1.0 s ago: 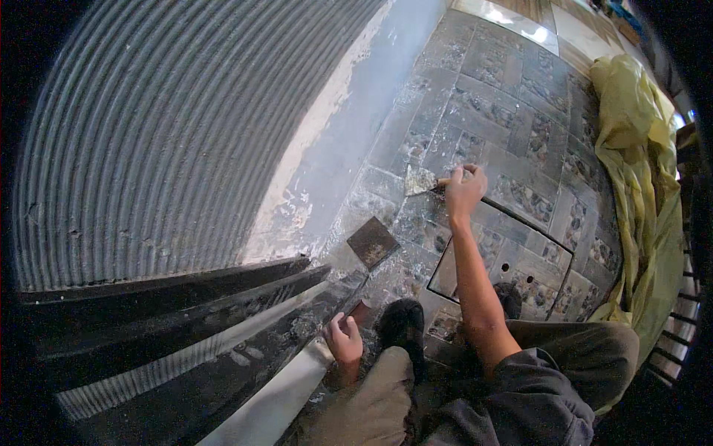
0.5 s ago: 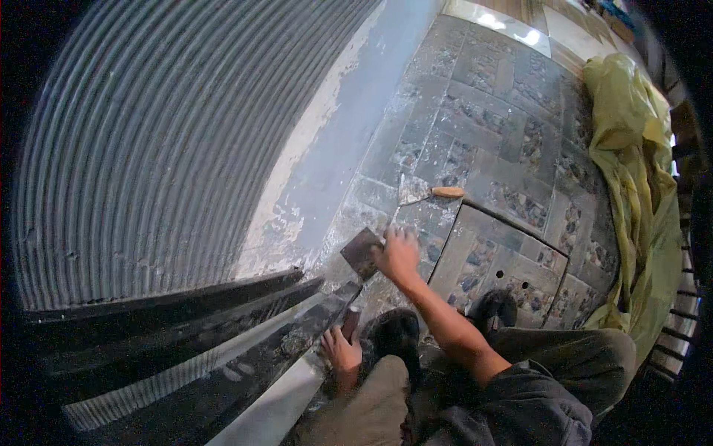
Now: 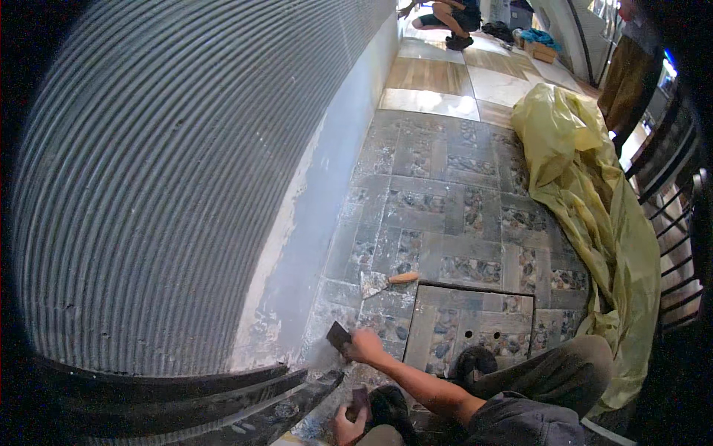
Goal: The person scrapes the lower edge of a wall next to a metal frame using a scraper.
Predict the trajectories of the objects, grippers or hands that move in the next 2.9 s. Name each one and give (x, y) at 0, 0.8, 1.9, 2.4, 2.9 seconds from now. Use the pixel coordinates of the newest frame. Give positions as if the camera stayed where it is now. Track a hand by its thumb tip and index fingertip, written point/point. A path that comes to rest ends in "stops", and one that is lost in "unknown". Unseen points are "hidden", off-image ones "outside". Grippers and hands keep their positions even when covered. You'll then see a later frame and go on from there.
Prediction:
square metal scraper blade: (340, 338) (400, 343) (362, 333) (453, 331) hidden
dark brown sanding block: (359, 404) (374, 343) (365, 253) outside hidden
left hand: (364, 407)/(352, 400) (399, 363)/(389, 351) (358, 337)/(333, 323) (527, 335)/(439, 252) unknown
right hand: (349, 347)/(355, 335) (387, 339)/(383, 332) (358, 250)/(357, 261) outside unknown

